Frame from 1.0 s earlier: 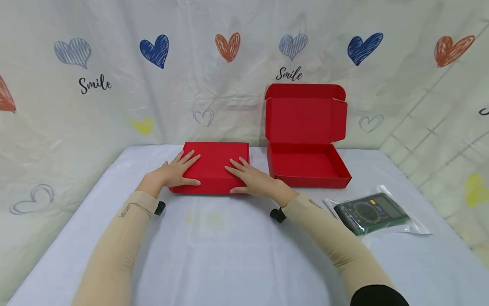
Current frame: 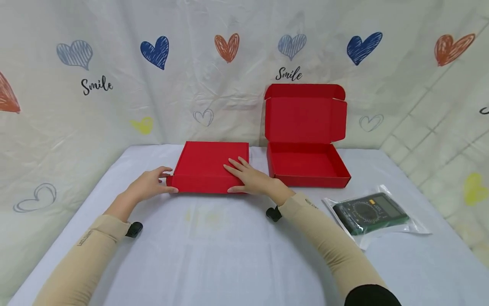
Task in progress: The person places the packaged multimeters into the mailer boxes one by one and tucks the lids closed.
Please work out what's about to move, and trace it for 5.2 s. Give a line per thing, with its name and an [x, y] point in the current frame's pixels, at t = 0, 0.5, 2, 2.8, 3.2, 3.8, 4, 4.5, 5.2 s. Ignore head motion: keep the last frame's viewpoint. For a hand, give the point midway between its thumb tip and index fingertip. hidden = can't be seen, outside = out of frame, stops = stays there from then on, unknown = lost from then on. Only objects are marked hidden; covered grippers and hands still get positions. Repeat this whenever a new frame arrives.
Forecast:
left hand: [181, 180] [180, 186] [179, 187] [179, 185] [182, 173] [198, 169] [201, 170] stops

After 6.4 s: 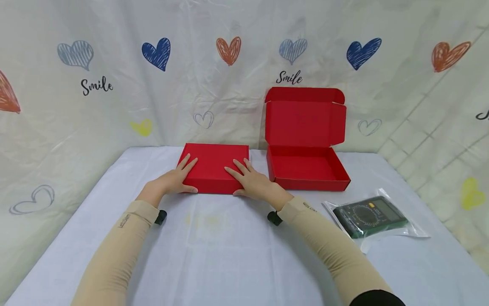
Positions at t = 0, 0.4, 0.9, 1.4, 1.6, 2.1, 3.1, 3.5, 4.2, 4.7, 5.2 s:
left hand: [203, 174] [202, 175] [200, 174] [200, 174] [200, 173] [202, 174] [202, 174] [202, 172] [218, 160] [247, 149] [269, 152]
right hand: [236, 182] [237, 182] [237, 181] [236, 179] [236, 178] [232, 178] [232, 177] [234, 179] [264, 175] [306, 172] [333, 183]

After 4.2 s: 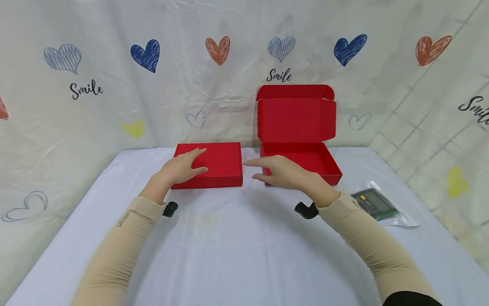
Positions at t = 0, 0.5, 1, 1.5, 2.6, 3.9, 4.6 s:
multimeter in plastic bag: [372, 204] [372, 204] [372, 204] [372, 204] [360, 213] stops
left hand: [211, 160] [239, 148] [261, 149] [280, 155] [282, 166] stops
right hand: [256, 173] [297, 168] [324, 178] [343, 194] [358, 213] stops

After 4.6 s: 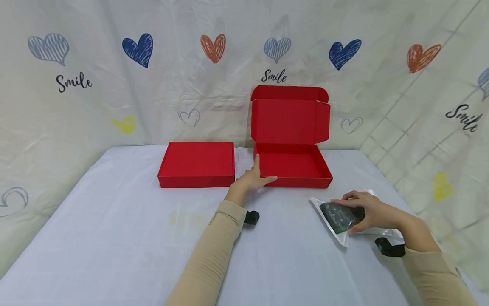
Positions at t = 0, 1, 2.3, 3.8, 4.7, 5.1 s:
multimeter in plastic bag: [351, 214] [347, 210] [353, 183] [306, 154] [291, 151] [288, 152]
right hand: [347, 218] [340, 213] [350, 186] [305, 156] [290, 153] [287, 154]

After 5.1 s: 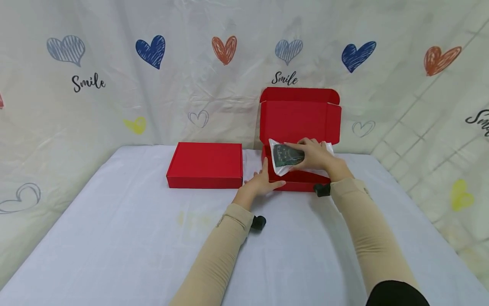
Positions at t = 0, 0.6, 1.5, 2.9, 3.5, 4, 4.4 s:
multimeter in plastic bag: [297, 155] [296, 158] [293, 165] [293, 168] stops
right hand: [296, 157] [295, 158] [291, 165] [291, 168] stops

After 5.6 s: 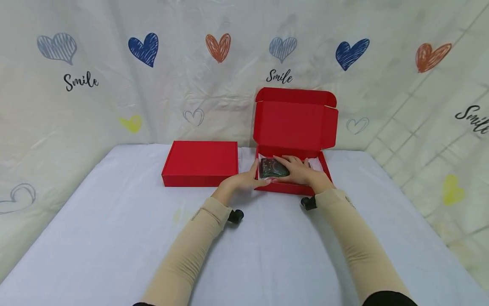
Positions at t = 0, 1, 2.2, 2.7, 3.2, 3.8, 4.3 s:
left hand: [271, 170] [257, 137] [263, 134] [266, 136] [266, 136] [268, 126] [268, 119]
right hand: [283, 169] [314, 145] [343, 136] [341, 138] [340, 144] [341, 140] [342, 131]

